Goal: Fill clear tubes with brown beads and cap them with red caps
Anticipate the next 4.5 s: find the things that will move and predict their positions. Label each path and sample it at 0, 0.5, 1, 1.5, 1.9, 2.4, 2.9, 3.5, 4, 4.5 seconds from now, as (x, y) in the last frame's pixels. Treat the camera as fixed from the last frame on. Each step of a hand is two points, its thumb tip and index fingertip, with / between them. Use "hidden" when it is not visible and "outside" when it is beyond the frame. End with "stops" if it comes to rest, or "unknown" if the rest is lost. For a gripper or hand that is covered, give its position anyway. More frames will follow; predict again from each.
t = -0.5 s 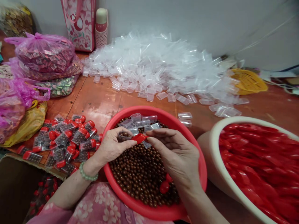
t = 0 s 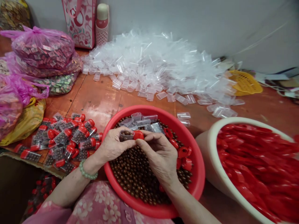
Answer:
clear tube of brown beads: (127, 135) (132, 139) (132, 139) (131, 137) (132, 137) (130, 139) (130, 140) (128, 137) (126, 146) (124, 161)
red cap: (138, 135) (139, 132) (141, 132) (142, 132) (145, 131) (132, 134) (131, 133) (127, 131) (123, 142) (118, 154)
left hand: (139, 142)/(135, 138) (146, 149)/(141, 142) (144, 147)/(140, 143) (144, 145)/(139, 143) (143, 145)/(141, 140) (145, 147)/(148, 140) (145, 149)/(143, 144) (138, 143)/(135, 147) (126, 124)/(135, 139) (117, 140)/(122, 155)
right hand: (138, 139)/(145, 141) (140, 134)/(137, 129) (144, 134)/(139, 129) (145, 134)/(141, 130) (147, 133)/(144, 128) (135, 137)/(132, 133) (134, 137)/(132, 133) (123, 145)/(126, 127) (121, 147)/(123, 130) (119, 156)/(116, 147)

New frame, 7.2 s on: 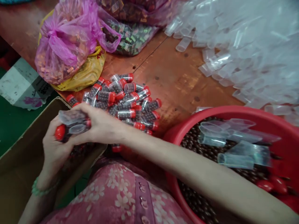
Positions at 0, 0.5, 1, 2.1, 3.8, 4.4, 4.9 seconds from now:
bunch of red-capped bead tubes: hidden (115, 126) (124, 127) (114, 113) hidden hidden hidden
bunch of red-capped bead tubes: hidden hidden hidden hidden (115, 109) (89, 118) hidden
left hand: (80, 132)/(69, 119) (72, 134)/(70, 126) (117, 150)/(115, 119) (124, 128)/(117, 109) (111, 114)/(115, 97) (88, 123)/(85, 107) (76, 124)/(72, 111)
right hand: (71, 145)/(68, 116) (117, 138)/(116, 127) (144, 141)/(136, 113) (122, 122)/(113, 100) unknown

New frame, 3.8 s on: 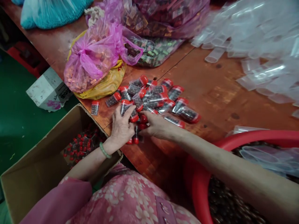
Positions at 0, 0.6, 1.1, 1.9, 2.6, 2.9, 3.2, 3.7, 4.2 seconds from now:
bunch of red-capped bead tubes: (135, 118) (110, 126) hidden hidden hidden hidden hidden hidden hidden
bunch of red-capped bead tubes: hidden (130, 92) (130, 92) (125, 94) (127, 97) (81, 134) hidden hidden hidden
red-capped bead tube: hidden hidden hidden hidden (128, 80) (128, 80) (128, 80) (134, 77) hidden
left hand: (130, 123)/(135, 106) (108, 130)/(107, 116) (96, 130)/(93, 117) (124, 113)/(115, 96) (133, 113)/(124, 97) (88, 145)/(81, 123) (90, 138)/(88, 125) (120, 128)/(125, 122) (148, 145)/(147, 112)

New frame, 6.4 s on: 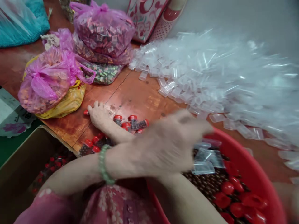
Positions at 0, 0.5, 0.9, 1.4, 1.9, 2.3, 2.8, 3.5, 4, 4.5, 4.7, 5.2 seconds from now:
bunch of red-capped bead tubes: hidden (108, 147) (108, 147) (111, 144) (104, 133) (98, 128) (54, 175) hidden hidden hidden hidden hidden
bunch of red-capped bead tubes: hidden hidden hidden hidden hidden hidden (136, 128) (137, 125) (137, 123) (124, 123) (118, 125) (121, 129)
red-capped bead tube: hidden hidden hidden hidden hidden (90, 109) (90, 109) (90, 109) (91, 105) (97, 105) hidden hidden

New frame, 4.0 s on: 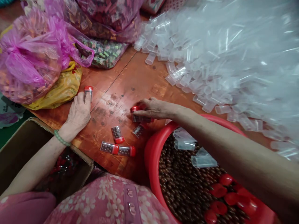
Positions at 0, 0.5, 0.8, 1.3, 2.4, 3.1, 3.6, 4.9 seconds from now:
bunch of red-capped bead tubes: (141, 115) (126, 115) (119, 118) (122, 122) (55, 166) hidden hidden hidden
red-capped bead tube: (88, 94) (95, 94) hidden hidden hidden hidden hidden hidden
red-capped bead tube: (109, 148) (109, 148) (109, 148) (109, 148) (109, 148) (108, 142) (107, 139) hidden
red-capped bead tube: hidden hidden hidden hidden (141, 140) (138, 133) (129, 127) hidden
left hand: (86, 106)/(89, 91) (101, 101)/(100, 95) (105, 108)/(109, 108) (122, 145)/(124, 113) (68, 167)/(61, 149) (128, 168)/(123, 137) (122, 146)/(121, 139) unknown
right hand: (133, 112)/(138, 106) (126, 124)/(122, 111) (117, 120)/(115, 114) (140, 139)/(125, 112) (55, 178)/(52, 157) (136, 142)/(140, 140) (125, 129)/(129, 132) (215, 141)/(193, 138)

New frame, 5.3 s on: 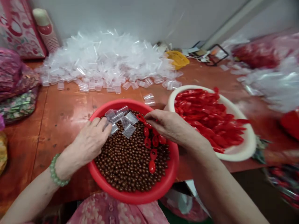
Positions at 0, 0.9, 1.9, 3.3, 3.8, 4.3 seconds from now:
clear tube: hidden hidden (110, 142) (119, 149) (118, 141) (112, 133)
clear tube: hidden hidden (121, 129) (131, 144) (126, 146) (121, 148)
left hand: (100, 135)/(110, 130) (110, 136)/(112, 136) (109, 146)/(110, 146) (122, 158)/(122, 147) (123, 152)/(122, 141) (122, 143)/(119, 130)
right hand: (147, 120)/(143, 122) (128, 135)/(124, 137) (127, 132)/(122, 131) (134, 141)/(134, 145) (124, 152)/(118, 156) (118, 153)/(114, 153)

